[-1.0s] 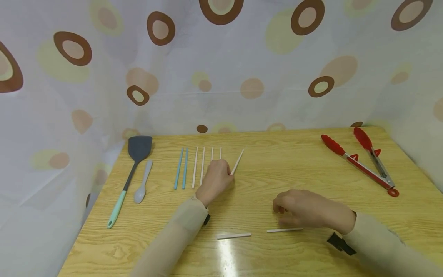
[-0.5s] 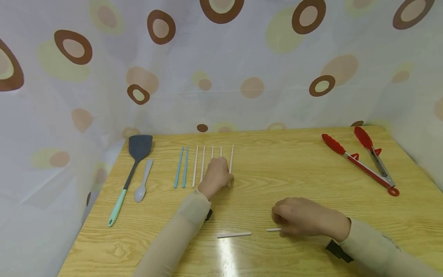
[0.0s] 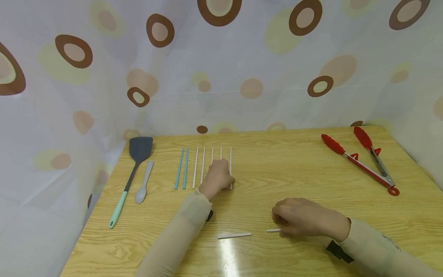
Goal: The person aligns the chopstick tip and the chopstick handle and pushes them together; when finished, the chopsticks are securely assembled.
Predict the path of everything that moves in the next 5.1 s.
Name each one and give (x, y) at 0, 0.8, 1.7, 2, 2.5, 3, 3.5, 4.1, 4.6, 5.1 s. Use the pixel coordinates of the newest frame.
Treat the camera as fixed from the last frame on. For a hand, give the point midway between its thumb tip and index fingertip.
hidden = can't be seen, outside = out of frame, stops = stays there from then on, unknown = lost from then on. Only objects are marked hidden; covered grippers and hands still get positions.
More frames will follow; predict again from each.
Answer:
white chopstick handle: (235, 235) (235, 235) (235, 237) (234, 235) (231, 206) (227, 177) (229, 175) (230, 178) (232, 176) (236, 176)
white chopstick tip: (279, 230) (279, 230) (278, 228) (277, 227) (277, 202) (276, 171) (269, 171) (268, 174) (269, 172) (265, 162)
left hand: (236, 180) (244, 193) (234, 235) (233, 231) (234, 204) (232, 178) (232, 175) (236, 178) (238, 177) (242, 177)
right hand: (282, 225) (282, 225) (282, 224) (281, 222) (279, 200) (280, 176) (275, 175) (273, 177) (273, 176) (270, 163)

